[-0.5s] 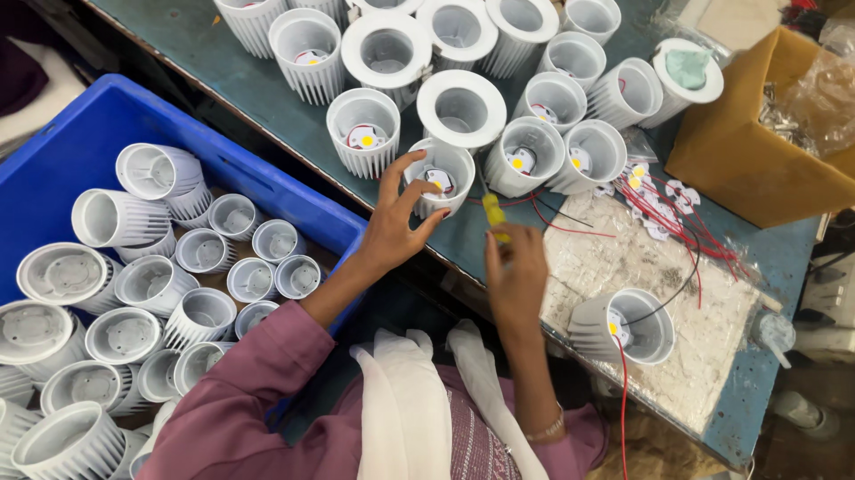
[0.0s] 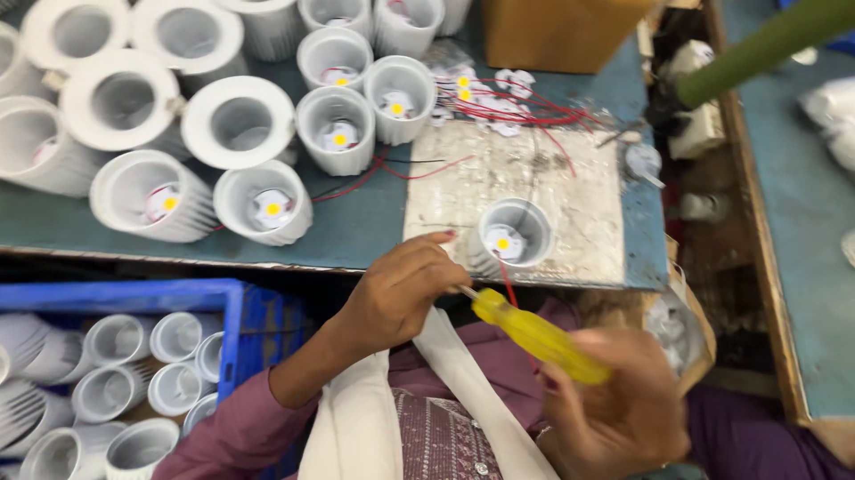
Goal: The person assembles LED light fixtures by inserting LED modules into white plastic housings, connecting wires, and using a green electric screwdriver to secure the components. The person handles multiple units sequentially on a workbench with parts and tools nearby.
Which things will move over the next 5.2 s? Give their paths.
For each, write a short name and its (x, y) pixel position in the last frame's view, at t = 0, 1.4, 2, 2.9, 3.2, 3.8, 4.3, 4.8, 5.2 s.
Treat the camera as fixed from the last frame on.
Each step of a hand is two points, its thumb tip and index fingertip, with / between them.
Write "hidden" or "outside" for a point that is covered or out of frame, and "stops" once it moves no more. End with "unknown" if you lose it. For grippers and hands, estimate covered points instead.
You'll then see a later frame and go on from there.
yellow-handled screwdriver: (528, 331) (810, 378) (780, 334) (693, 297) (694, 297) (619, 235) (591, 217) (519, 249) (435, 286)
left hand: (452, 285)/(464, 276) (583, 141)/(588, 131) (548, 239)/(556, 207) (547, 251)/(568, 218) (539, 247)/(558, 216) (429, 216)/(429, 208) (426, 244)/(425, 238) (429, 249)/(428, 242) (430, 252)/(429, 242)
right hand: (547, 355)/(591, 336) outside outside/(836, 352) (801, 339)/(777, 314) (802, 346)/(780, 320) (650, 269)/(655, 262) (603, 241)/(606, 223) (583, 264)/(576, 237) (488, 325)/(469, 295)

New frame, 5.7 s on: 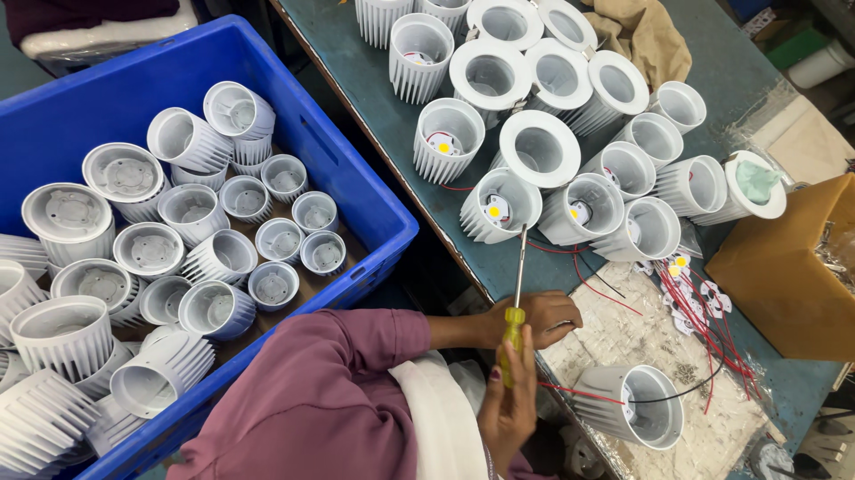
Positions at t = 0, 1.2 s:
yellow-handled screwdriver: (514, 320) (607, 305)
left hand: (570, 332)/(576, 324) (576, 287)/(583, 282)
right hand: (501, 369)/(511, 341) (569, 323)/(604, 301)

